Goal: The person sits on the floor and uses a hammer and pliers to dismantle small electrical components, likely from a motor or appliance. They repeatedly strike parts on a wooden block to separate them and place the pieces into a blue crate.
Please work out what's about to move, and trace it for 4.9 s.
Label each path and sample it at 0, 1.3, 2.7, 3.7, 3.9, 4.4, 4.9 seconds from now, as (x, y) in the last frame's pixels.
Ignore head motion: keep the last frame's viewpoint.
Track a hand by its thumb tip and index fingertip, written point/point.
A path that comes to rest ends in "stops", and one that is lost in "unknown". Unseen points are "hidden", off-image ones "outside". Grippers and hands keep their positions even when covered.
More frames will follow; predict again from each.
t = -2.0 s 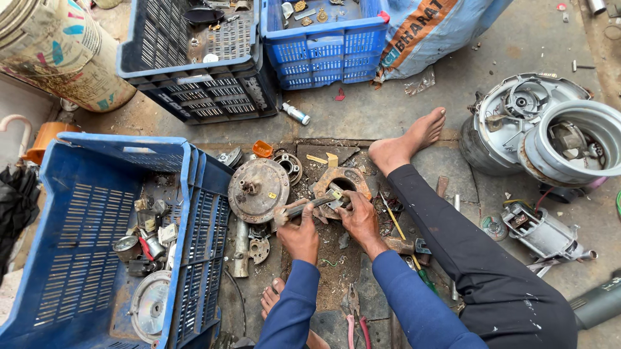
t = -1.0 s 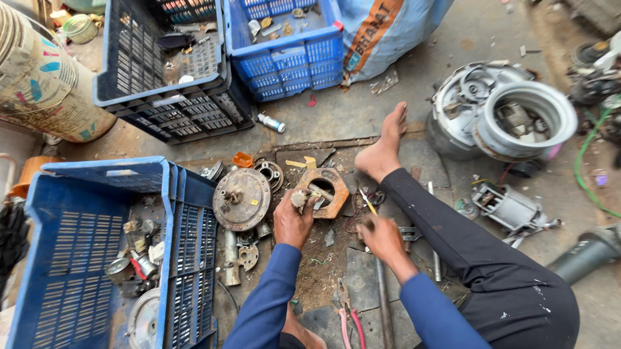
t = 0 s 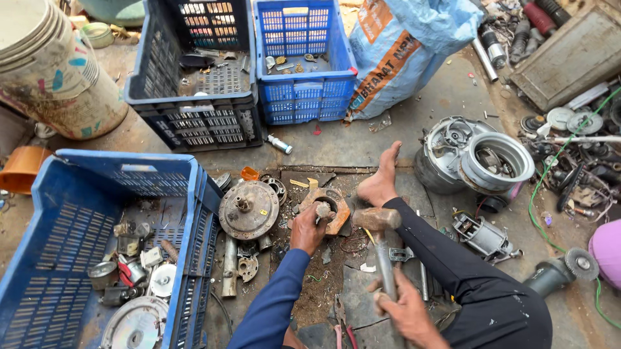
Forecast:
sledge hammer with metal handle: (384, 260) (363, 235) (444, 233) (442, 265) (432, 260) (516, 245) (495, 232)
right hand: (376, 296)/(375, 289) (382, 272)/(379, 256) (453, 258)/(427, 260) (440, 273)/(424, 279) (434, 273)/(417, 281) (379, 256)/(382, 241) (484, 276)/(453, 251)

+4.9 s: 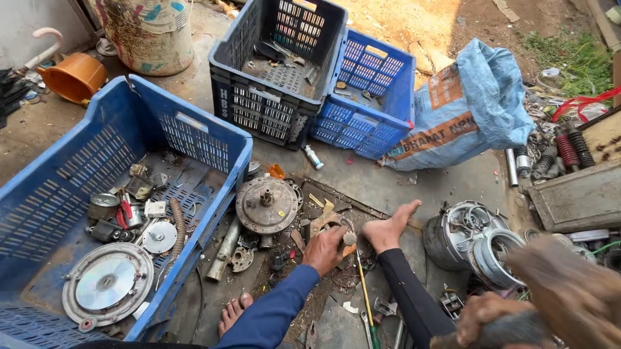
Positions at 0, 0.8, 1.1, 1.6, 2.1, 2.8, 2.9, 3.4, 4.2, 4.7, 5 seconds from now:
sledge hammer with metal handle: (534, 315) (376, 265) (412, 300) (399, 307) (395, 299) (388, 283) (387, 295) (357, 322) (350, 325) (436, 334) (436, 334)
steel chisel: (347, 239) (340, 222) (337, 215) (352, 216) (368, 230) (355, 227) (339, 223) (348, 290) (384, 316) stops
small grey transformer with yellow coil: hidden hidden hidden (331, 237) (331, 237) (331, 237) (331, 237) (331, 237) (333, 234) (388, 266) (414, 293)
left hand: (341, 244)/(344, 232) (351, 250)/(350, 232) (339, 220)/(333, 213) (339, 224)/(334, 221) (339, 238)/(345, 225) (336, 243)/(338, 233) (325, 227)/(323, 223) (324, 285)/(315, 276) (331, 251)/(320, 229) (373, 283)/(372, 253) (393, 315)/(403, 274)
right hand: outside/(482, 318) (393, 294)/(394, 293) (416, 310)/(402, 323) (401, 320)/(382, 331) (396, 316)/(379, 327) (387, 301)/(376, 316) (378, 304)/(370, 317) (339, 321)/(340, 332) (334, 346)/outside (381, 288)/(397, 262) (404, 307)/(411, 284)

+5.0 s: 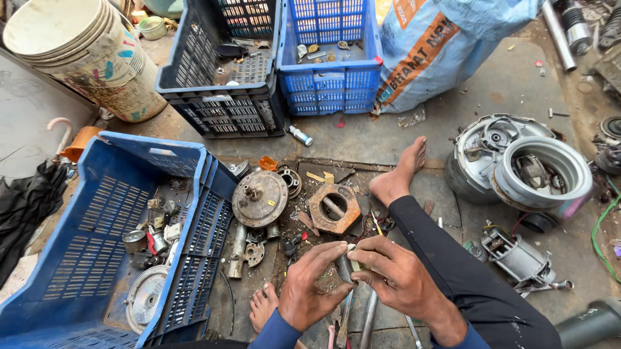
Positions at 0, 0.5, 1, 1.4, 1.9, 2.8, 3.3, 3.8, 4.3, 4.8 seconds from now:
pliers with pink and red handles: (334, 332) (334, 332) (334, 332) (334, 332) (334, 332) (343, 306) (342, 303) (342, 298) stops
small grey transformer with yellow coil: (348, 263) (358, 270) (365, 286) (325, 263) (300, 279) (292, 276) (293, 268) (298, 268) (297, 273) (302, 275)
left hand: (352, 286)/(345, 243) (357, 294)/(354, 251) (364, 310)/(358, 260) (334, 286)/(321, 247) (317, 303)/(301, 259) (309, 299)/(292, 259) (304, 288)/(293, 254) (300, 290)/(297, 251) (309, 292)/(294, 260) (310, 292)/(297, 262)
right hand: (353, 278)/(352, 252) (357, 280)/(365, 260) (363, 273)/(374, 271) (373, 259)/(373, 254) (343, 325)/(354, 313) (345, 307)/(337, 299) (351, 331)/(344, 310) (360, 328)/(348, 303) (356, 327)/(349, 310) (349, 318)/(348, 300)

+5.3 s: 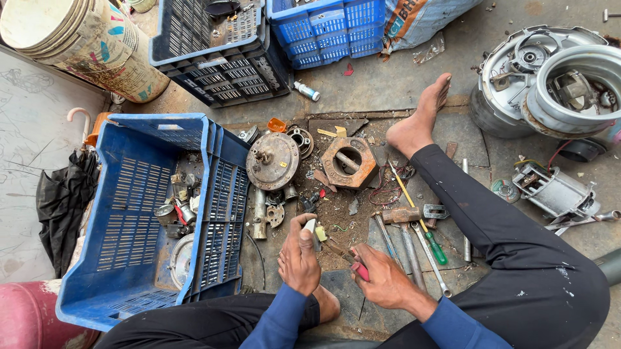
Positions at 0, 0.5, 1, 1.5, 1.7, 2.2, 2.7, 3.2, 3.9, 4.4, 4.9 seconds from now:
pliers with pink and red handles: (351, 261) (357, 263) (364, 255) (365, 259) (363, 258) (366, 239) (368, 237) (364, 237) (363, 246) (362, 238) (364, 239)
small grey transformer with yellow coil: (314, 234) (318, 244) (318, 249) (321, 249) (320, 248) (320, 249) (322, 256) (330, 242) (335, 231) (323, 236) (328, 238)
left hand: (309, 228)/(314, 217) (311, 224)/(315, 228) (311, 222)/(315, 238) (310, 224)/(324, 239) (310, 222)/(324, 239) (316, 220)/(326, 241) (324, 225)/(327, 247) (326, 216)/(321, 229) (327, 220)/(326, 221) (314, 212)/(319, 230) (326, 217)/(320, 227)
right hand: (355, 275)/(359, 259) (364, 269)/(370, 260) (373, 262)/(374, 244) (378, 265)/(374, 257) (380, 265)/(366, 244) (390, 244)/(372, 214) (386, 242)/(369, 212) (382, 248)/(376, 230) (367, 260)/(366, 253) (385, 253)/(370, 225) (388, 247)/(376, 221)

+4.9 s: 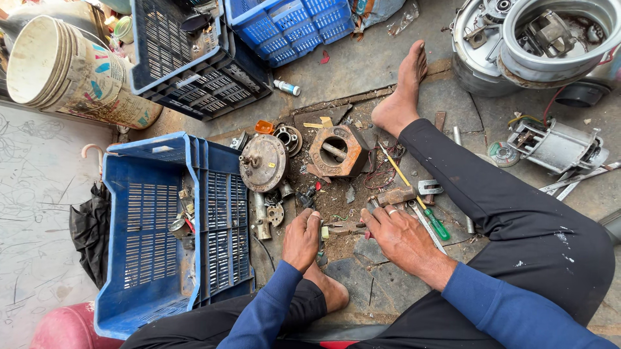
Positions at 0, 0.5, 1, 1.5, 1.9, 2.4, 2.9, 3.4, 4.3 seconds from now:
pliers with pink and red handles: (353, 229) (350, 249) (351, 260) (347, 279) (357, 265) (353, 234) (355, 228) (356, 233) (357, 248)
small grey transformer with yellow coil: (322, 233) (319, 227) (314, 224) (308, 228) (303, 223) (303, 222) (314, 221) (324, 222) (327, 235)
left hand: (316, 213)/(314, 222) (311, 220)/(312, 225) (307, 220)/(312, 218) (292, 217)/(309, 216) (292, 207)/(303, 211) (290, 203)/(302, 205) (304, 208)/(312, 209) (312, 209)/(313, 217) (318, 216)/(319, 221)
right hand: (382, 233)/(366, 209) (352, 266)/(356, 250) (341, 274)/(356, 286) (345, 286)/(345, 296) (359, 289)/(352, 282) (359, 248)/(356, 224) (369, 241)/(361, 216) (374, 239)/(364, 217) (381, 259)/(365, 242)

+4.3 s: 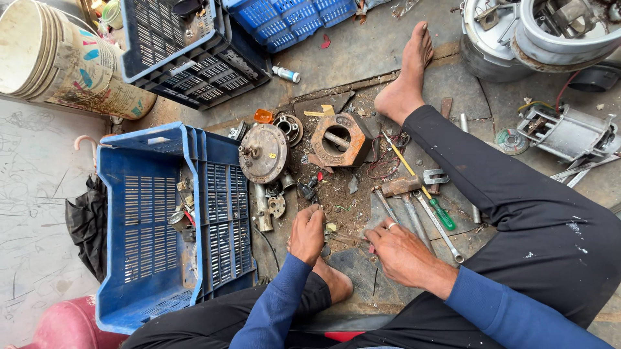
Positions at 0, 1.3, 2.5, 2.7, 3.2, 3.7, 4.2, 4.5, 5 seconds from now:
steel chisel: (387, 207) (387, 207) (387, 207) (387, 207) (387, 207) (387, 207) (387, 207) (394, 218) (382, 217)
pliers with pink and red handles: (360, 242) (360, 223) (379, 265) (379, 262) (368, 269) (370, 265) (369, 260) (382, 267) (382, 267)
small grey transformer with yellow coil: (328, 229) (308, 208) (333, 144) (330, 143) (336, 146) stops
left hand: (319, 210)/(320, 214) (294, 195)/(308, 197) (342, 151)/(328, 145) (338, 151)/(323, 146) (340, 157)/(325, 143) (342, 155)/(327, 140) (349, 172)/(336, 171) (396, 217)/(380, 217) (383, 212)/(372, 209)
right hand: (384, 253)/(367, 235) (370, 235)/(371, 225) (384, 273)/(379, 251) (384, 264)/(377, 251) (379, 270)/(373, 260) (376, 272)/(375, 259) (374, 272)/(381, 262) (419, 208)/(422, 205) (414, 209)/(419, 205)

